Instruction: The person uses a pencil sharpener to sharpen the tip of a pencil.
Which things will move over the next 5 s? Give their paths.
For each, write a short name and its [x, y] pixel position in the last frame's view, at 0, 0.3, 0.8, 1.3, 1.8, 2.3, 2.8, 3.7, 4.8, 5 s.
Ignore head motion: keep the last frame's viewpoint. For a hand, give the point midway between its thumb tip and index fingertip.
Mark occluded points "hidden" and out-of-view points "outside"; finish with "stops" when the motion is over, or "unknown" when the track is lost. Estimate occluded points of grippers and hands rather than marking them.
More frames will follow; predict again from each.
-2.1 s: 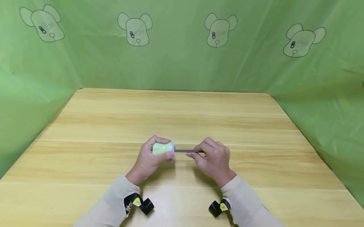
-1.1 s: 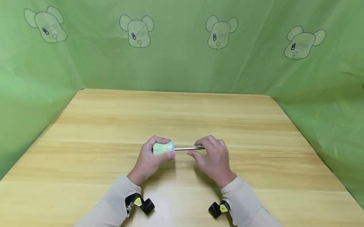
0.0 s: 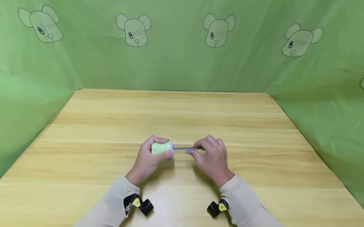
right hand: [200, 149] [199, 151] [201, 148] [201, 149] [200, 150] [200, 153] [201, 148] [201, 149] [207, 146] [208, 145]

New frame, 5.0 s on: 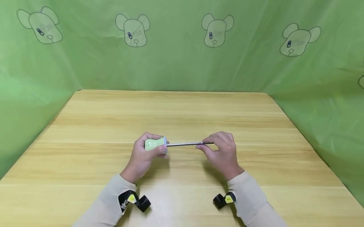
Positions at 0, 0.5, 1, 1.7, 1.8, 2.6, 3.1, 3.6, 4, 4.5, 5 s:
dark striped pencil: [190, 144] [189, 147] [191, 148] [191, 148] [191, 147] [189, 148] [190, 151] [189, 147] [189, 148] [192, 153] [186, 145]
left hand: [173, 143] [172, 144] [175, 146] [174, 144] [173, 144] [172, 144] [174, 147] [172, 143] [173, 145] [176, 151] [171, 141]
right hand: [207, 144] [205, 148] [209, 145] [217, 146] [215, 145] [203, 149] [205, 154] [202, 148] [204, 152] [207, 157] [201, 145]

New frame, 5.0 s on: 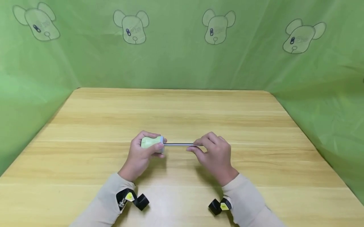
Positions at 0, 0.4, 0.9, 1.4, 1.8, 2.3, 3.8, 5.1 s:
right hand: [200, 145] [199, 154] [199, 146] [200, 149] [200, 151] [199, 149] stops

